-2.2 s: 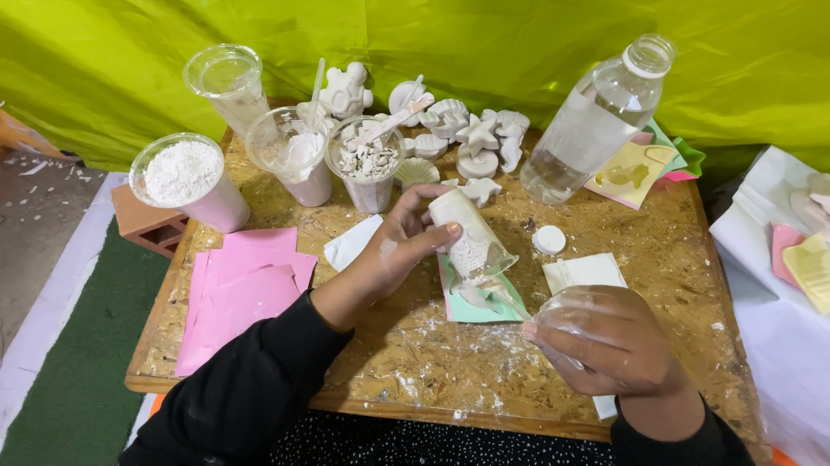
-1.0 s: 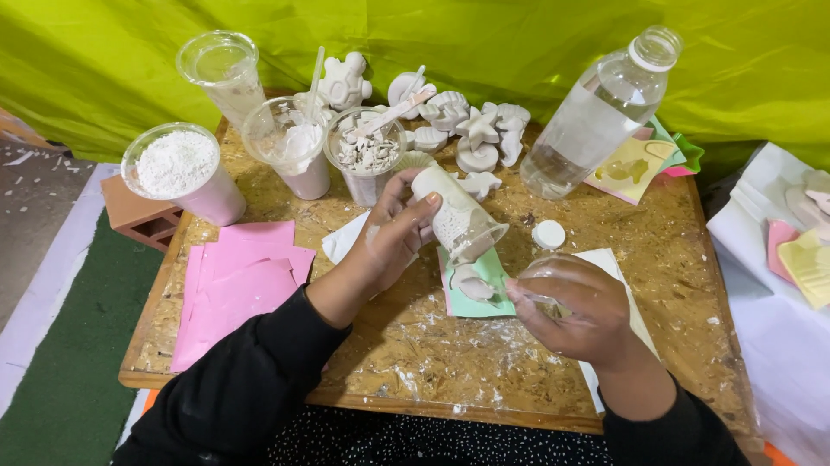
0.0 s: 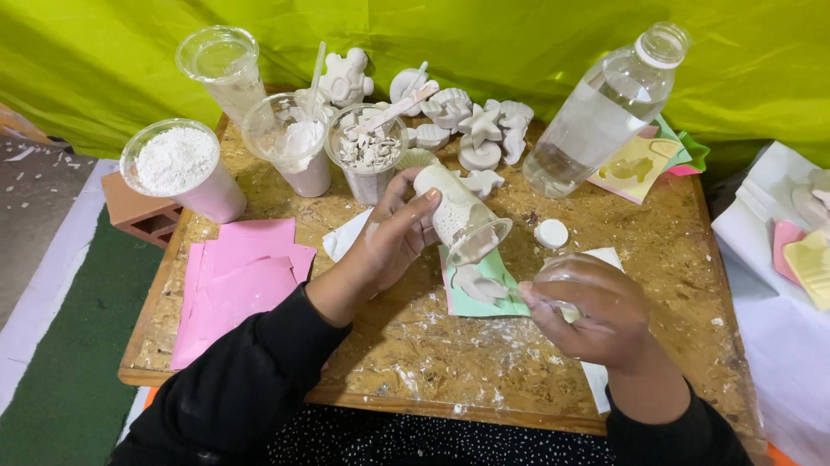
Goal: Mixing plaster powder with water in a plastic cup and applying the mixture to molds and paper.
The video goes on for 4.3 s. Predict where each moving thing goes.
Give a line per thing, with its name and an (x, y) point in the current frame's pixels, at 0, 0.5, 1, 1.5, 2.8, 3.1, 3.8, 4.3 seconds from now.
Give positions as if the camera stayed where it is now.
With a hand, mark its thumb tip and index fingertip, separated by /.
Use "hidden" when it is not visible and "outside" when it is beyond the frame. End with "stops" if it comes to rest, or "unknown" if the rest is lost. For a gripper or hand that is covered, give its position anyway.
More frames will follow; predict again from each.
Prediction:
clear plastic spoon: (519, 294) (516, 292) (510, 298) (514, 291) (547, 276) (551, 273) (540, 286) (533, 286)
left hand: (430, 195)/(434, 175) (428, 192)/(434, 173) (429, 196)/(436, 178) (427, 190)/(434, 170) (429, 194)/(439, 163) (432, 199)/(440, 164) (441, 215)/(450, 169) (440, 218)/(447, 172)
right hand: (533, 300)/(527, 301) (531, 302)/(524, 306) (518, 303)/(509, 307) (526, 301)/(517, 301) (559, 277)/(567, 279) (584, 290)/(587, 292) (559, 297)/(568, 296) (546, 292)/(550, 288)

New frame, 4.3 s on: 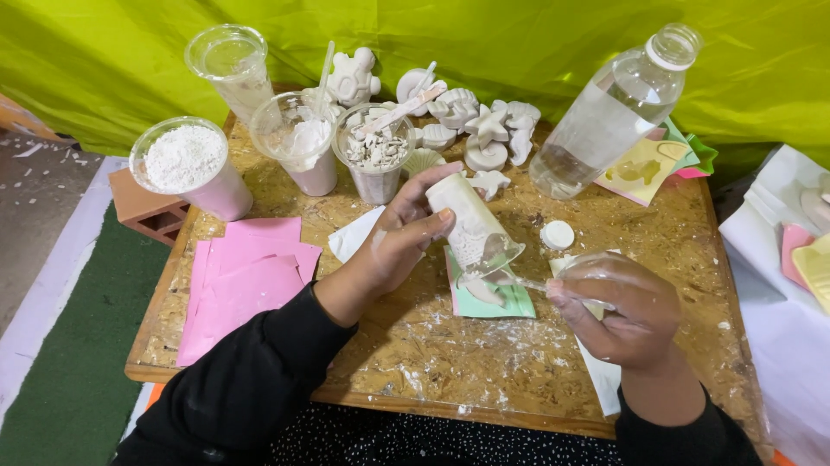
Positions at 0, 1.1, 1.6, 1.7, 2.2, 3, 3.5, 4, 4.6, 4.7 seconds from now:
small plastic cup of wet plaster: (472, 225) (461, 211) (485, 248) (488, 254) (479, 244) (475, 241) (473, 241) (470, 236) (473, 249) (473, 248)
clear plastic spoon: (539, 287) (597, 261) (531, 272) (518, 278) (521, 274) (532, 288) (520, 281) (517, 287) (494, 278) (492, 280)
left hand: (447, 218)/(455, 172) (421, 200)/(432, 178) (442, 221)/(464, 206) (446, 222)/(472, 206) (447, 216)/(475, 185) (434, 208)/(465, 181) (436, 206)/(467, 182) (428, 195)/(457, 184) (440, 202)/(466, 194) (437, 201)/(460, 192)
right hand: (553, 293)/(557, 289) (639, 256)/(646, 248) (547, 295)/(540, 297) (527, 287)/(513, 294) (544, 296)/(525, 299) (564, 316)/(552, 308) (542, 313)/(534, 301) (544, 307)/(524, 313) (511, 291)/(496, 293) (507, 293)/(494, 295)

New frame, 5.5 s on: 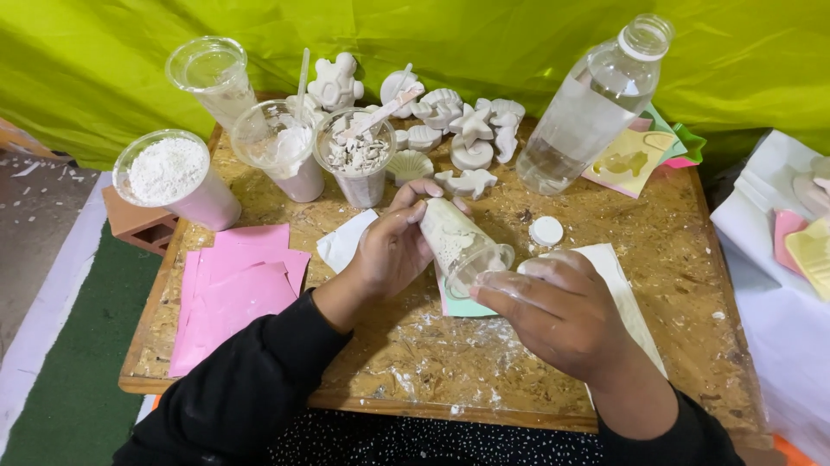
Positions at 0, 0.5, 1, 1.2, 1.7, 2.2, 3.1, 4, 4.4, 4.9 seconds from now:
small plastic cup of wet plaster: (463, 247) (469, 243) (461, 250) (460, 245) (460, 246) (458, 243) (456, 239) (455, 237) (449, 231) (476, 229)
clear plastic spoon: (473, 281) (472, 270) (486, 277) (503, 279) (505, 277) (520, 279) (522, 278) (531, 296) (542, 288) (531, 234)
left hand: (424, 206)/(441, 189) (426, 204)/(442, 192) (422, 208)/(438, 192) (418, 206)/(433, 191) (420, 208)/(437, 196) (419, 209)/(434, 195) (416, 209)/(427, 190) (413, 205)/(428, 190) (403, 198)/(418, 184) (422, 212)/(434, 191)
right hand: (488, 290)/(472, 291) (503, 277)/(475, 282) (510, 290)/(490, 293) (522, 292)/(508, 299) (532, 307)/(519, 294) (543, 302)/(535, 298) (547, 308)/(536, 296) (551, 316)/(547, 309) (568, 301)/(569, 300) (531, 254)/(535, 207)

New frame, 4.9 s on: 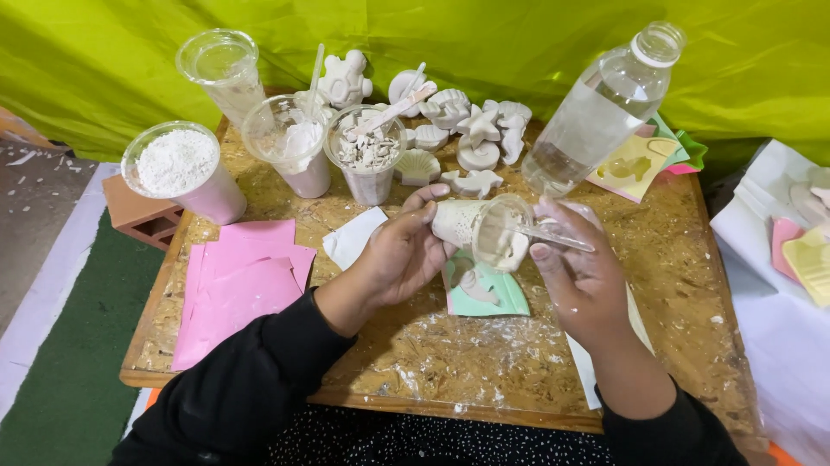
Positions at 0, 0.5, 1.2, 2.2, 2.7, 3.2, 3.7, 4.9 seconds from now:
small plastic cup of wet plaster: (482, 229) (529, 210) stops
clear plastic spoon: (542, 234) (601, 216) (573, 192) (564, 197) stops
left hand: (430, 210)/(442, 190) (450, 223)/(458, 192) (441, 245)/(452, 226) (440, 244)/(452, 229) (442, 253)/(455, 237) (440, 252)/(452, 232) (444, 256)/(454, 237) (440, 264)/(449, 248)
right hand: (541, 254)/(547, 208) (576, 221)/(576, 202) (568, 200)/(569, 189) (569, 205)/(585, 172) (544, 286)/(529, 283) (524, 291)/(521, 292) (529, 291)/(530, 279) (536, 284)/(535, 268)

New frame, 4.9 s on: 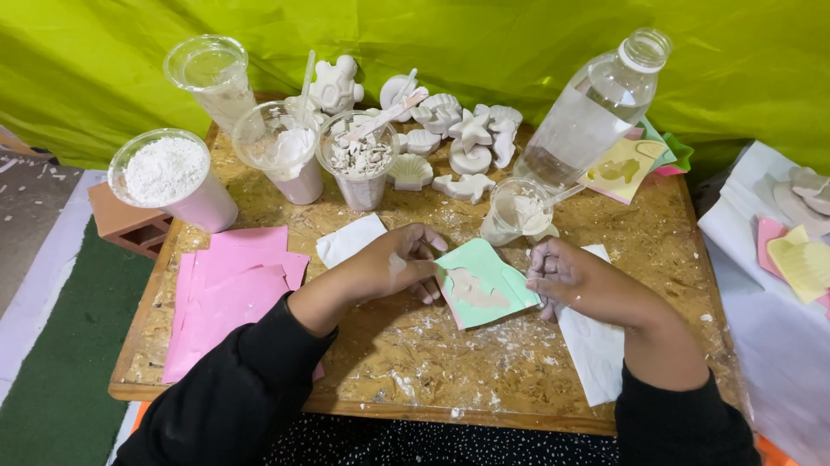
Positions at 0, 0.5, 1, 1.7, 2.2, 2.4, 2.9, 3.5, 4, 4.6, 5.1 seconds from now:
right hand: (531, 286)/(529, 270) (526, 291)/(522, 263) (528, 291)/(520, 262) (537, 287)/(526, 263) (535, 284)/(525, 259) (536, 283)/(527, 258) (548, 269)/(543, 243) (538, 279)/(528, 260) (541, 274)/(525, 249) (534, 283)/(525, 250) (531, 283)/(522, 255)

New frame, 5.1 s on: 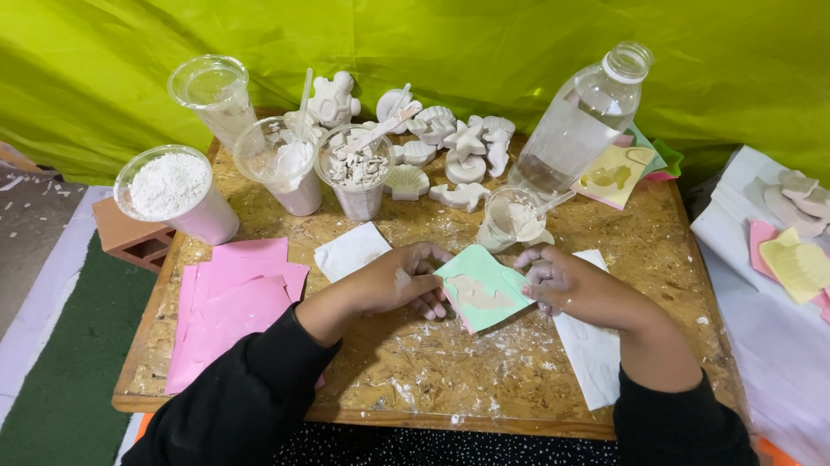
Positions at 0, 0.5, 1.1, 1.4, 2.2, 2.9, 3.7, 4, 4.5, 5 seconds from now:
plaster-smudged pink paper sheet: (241, 312) (241, 312) (241, 312) (241, 312) (241, 312) (241, 312) (241, 312) (241, 312) (253, 333) (379, 375)
left hand: (439, 280)/(451, 264) (441, 279)/(453, 263) (438, 280)/(450, 263) (439, 277)/(449, 260) (446, 283)/(458, 268) (435, 273)/(442, 263) (220, 294)/(226, 259) (237, 334)/(199, 303) (183, 294)/(184, 301) (325, 330)/(317, 335)
right hand: (526, 289)/(518, 262) (527, 287)/(518, 263) (527, 287)/(521, 261) (530, 286)/(523, 260) (535, 288)/(527, 263) (561, 262)/(551, 242) (623, 368)/(640, 313) (612, 358)/(631, 326) (605, 350)/(613, 321) outside/(373, 440)

